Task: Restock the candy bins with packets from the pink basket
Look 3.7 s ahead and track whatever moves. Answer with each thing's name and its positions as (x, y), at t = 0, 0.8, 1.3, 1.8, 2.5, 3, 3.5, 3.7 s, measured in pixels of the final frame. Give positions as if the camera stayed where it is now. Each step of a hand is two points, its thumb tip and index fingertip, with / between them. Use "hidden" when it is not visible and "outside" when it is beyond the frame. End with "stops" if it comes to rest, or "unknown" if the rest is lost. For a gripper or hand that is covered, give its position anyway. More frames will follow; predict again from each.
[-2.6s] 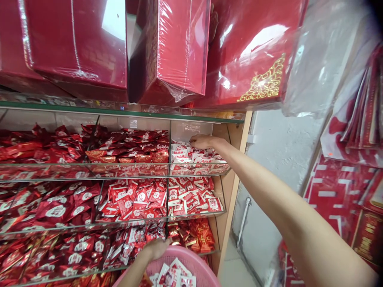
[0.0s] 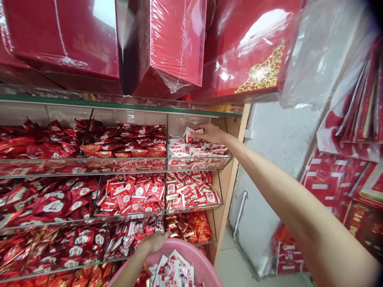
pink plastic basket: (169, 272) outside outside outside outside outside (166, 281) (167, 283)
white candy packet with red print: (193, 134) (188, 213) (167, 264) (165, 263) hidden hidden hidden hidden
white candy packet with red print: hidden hidden hidden hidden (171, 260) (167, 256) (184, 195) (204, 143)
right hand: (191, 136)/(192, 132) (188, 222)/(184, 205) (166, 264)/(168, 257) (166, 258)/(165, 253) (172, 256)/(172, 252) (169, 255)/(167, 251) (185, 200)/(182, 200) (201, 147)/(199, 142)

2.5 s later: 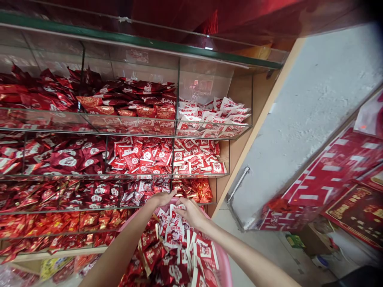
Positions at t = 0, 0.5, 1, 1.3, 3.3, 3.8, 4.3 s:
pink plastic basket: (174, 252) (172, 238) (170, 226) (171, 227) hidden (174, 214) hidden
white candy packet with red print: (175, 212) (172, 209) (192, 160) (221, 103) hidden hidden hidden
right hand: (176, 209)/(176, 207) (174, 209)/(171, 206) (193, 165)/(189, 165) (217, 108)/(214, 102) (211, 119)/(211, 117) (209, 118)/(208, 117) (209, 119)/(208, 119)

